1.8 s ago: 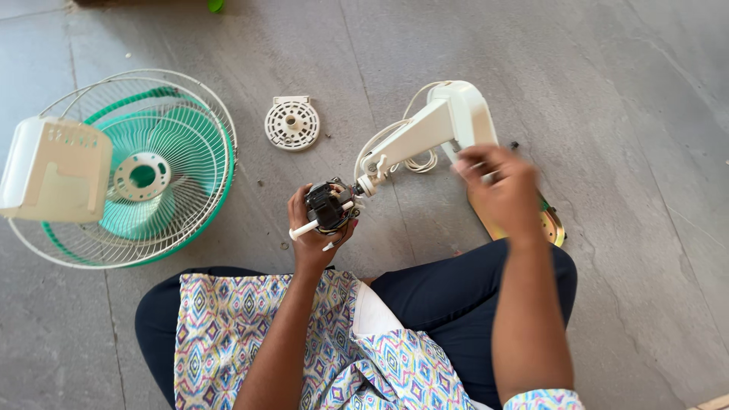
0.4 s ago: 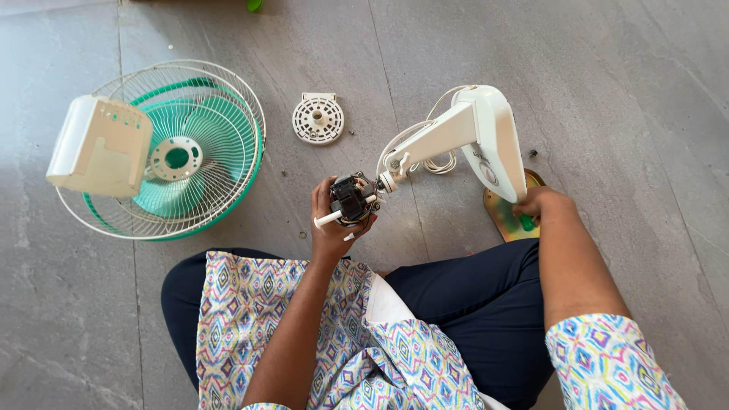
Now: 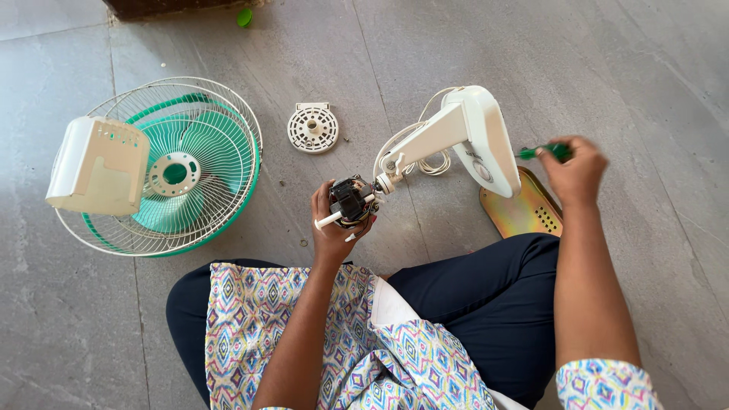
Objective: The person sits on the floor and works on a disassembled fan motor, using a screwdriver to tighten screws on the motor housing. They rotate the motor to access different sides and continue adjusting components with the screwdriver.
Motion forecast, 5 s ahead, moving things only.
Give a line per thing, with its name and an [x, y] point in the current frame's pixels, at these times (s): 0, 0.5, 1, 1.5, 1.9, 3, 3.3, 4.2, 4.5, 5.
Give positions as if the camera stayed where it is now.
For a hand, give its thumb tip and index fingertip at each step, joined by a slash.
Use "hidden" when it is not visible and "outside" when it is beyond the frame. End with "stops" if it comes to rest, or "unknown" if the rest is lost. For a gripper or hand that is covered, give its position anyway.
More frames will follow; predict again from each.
green-handled screwdriver: [531, 154] [498, 128] [423, 193] [406, 199] [400, 198] [394, 192] [395, 192] [391, 195] [388, 195] [379, 195]
right hand: [538, 151]/[552, 147] [556, 105]/[555, 92] [480, 178]/[459, 181] [466, 183]/[438, 189] [447, 185]/[428, 189] [404, 188]/[413, 170] [408, 186]/[414, 173] [402, 190]/[408, 176] [397, 192]/[404, 178] [368, 205]/[376, 184]

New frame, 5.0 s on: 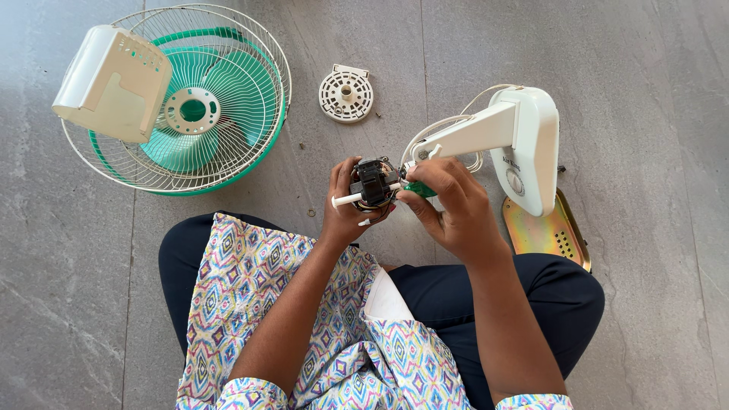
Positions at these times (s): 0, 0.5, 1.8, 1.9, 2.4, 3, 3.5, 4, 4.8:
green-handled screwdriver: [415, 188] [421, 203] [439, 185] [437, 189] [439, 199] [441, 206] [439, 210] [436, 204] [431, 193]
right hand: [399, 196]/[415, 176] [391, 193]/[420, 192] [422, 192]/[444, 147] [435, 207]/[449, 150] [433, 215]/[434, 184] [454, 221]/[439, 197] [414, 221]/[456, 211] [424, 227]/[422, 202] [434, 211]/[434, 195]

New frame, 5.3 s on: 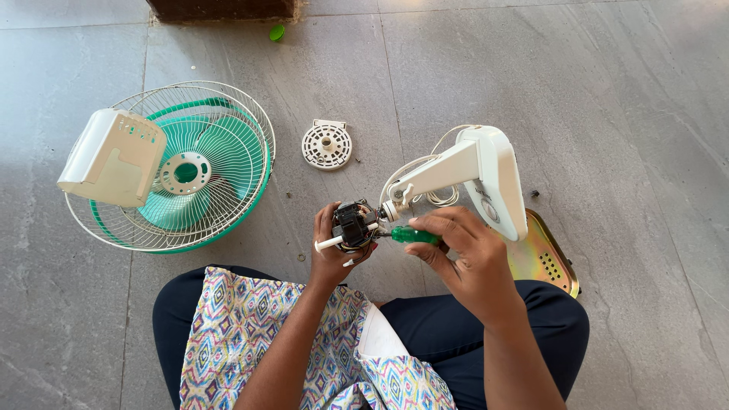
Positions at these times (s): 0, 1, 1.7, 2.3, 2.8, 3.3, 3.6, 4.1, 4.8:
right hand: [409, 248]/[415, 222] [394, 255]/[395, 231] [386, 252]/[402, 230] [398, 254]/[407, 232] [395, 256]/[410, 235] [407, 258]/[397, 227] [395, 256]/[412, 232] [385, 251]/[395, 231] [405, 243]/[413, 215]

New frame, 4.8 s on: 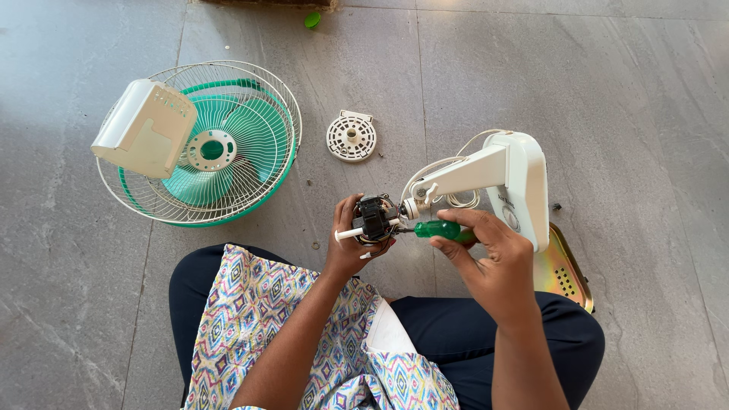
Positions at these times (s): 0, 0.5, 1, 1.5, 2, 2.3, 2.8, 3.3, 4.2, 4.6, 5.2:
green-handled screwdriver: [427, 229] [425, 231] [423, 228] [419, 239] [420, 229] [421, 232] [417, 235] [413, 235] [413, 237] [420, 237] [418, 246]
right hand: [432, 241]/[443, 213] [417, 235]/[436, 225] [436, 239]/[430, 216] [414, 255]/[418, 230] [417, 243]/[429, 209] [413, 245]/[427, 215] [408, 250]/[430, 225] [417, 252]/[420, 224] [412, 253]/[417, 225] [408, 249]/[423, 224] [410, 264]/[424, 243]

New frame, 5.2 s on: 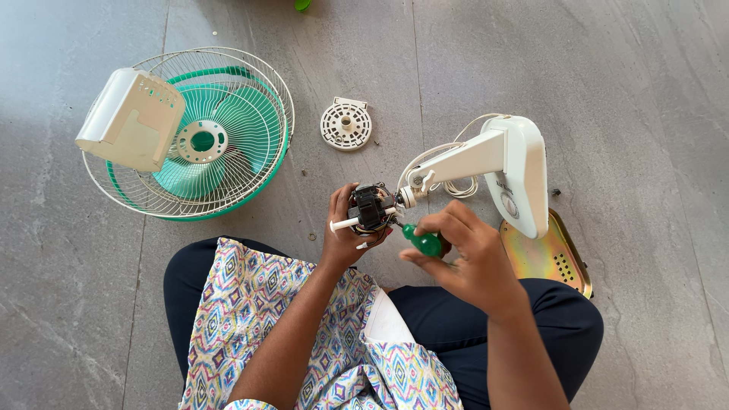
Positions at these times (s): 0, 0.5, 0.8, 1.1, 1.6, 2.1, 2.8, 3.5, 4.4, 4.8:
green-handled screwdriver: [415, 235] [417, 224] [424, 211] [420, 221] [415, 221] [419, 218] [422, 224] [416, 229] [419, 222] [420, 228]
right hand: [406, 253]/[421, 232] [418, 236]/[418, 219] [438, 221]/[435, 193] [414, 233]/[425, 205] [433, 239]/[421, 216] [416, 235]/[425, 211] [417, 236]/[439, 211] [419, 247]/[421, 218] [423, 243]/[427, 213] [414, 247]/[425, 221]

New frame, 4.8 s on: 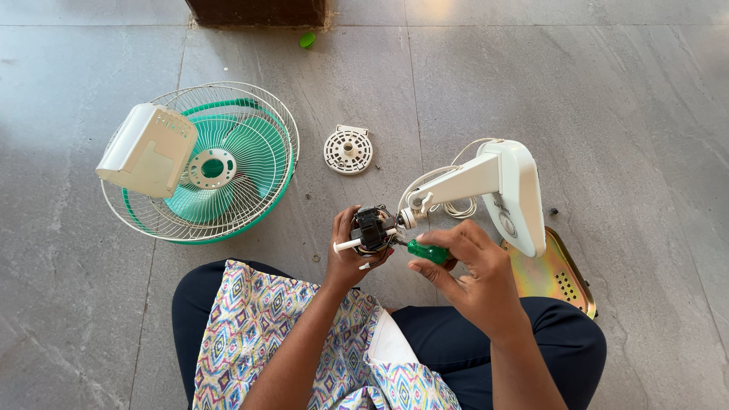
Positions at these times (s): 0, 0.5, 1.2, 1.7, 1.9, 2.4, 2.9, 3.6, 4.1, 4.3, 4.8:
right hand: [414, 267]/[423, 241] [420, 276]/[421, 253] [422, 260]/[427, 243] [408, 259]/[434, 249] [418, 260]/[423, 249] [423, 270]/[431, 246] [425, 246]/[433, 235] [405, 268]/[433, 252] [419, 267]/[410, 242] [414, 265]/[418, 240] [420, 269]/[407, 247]

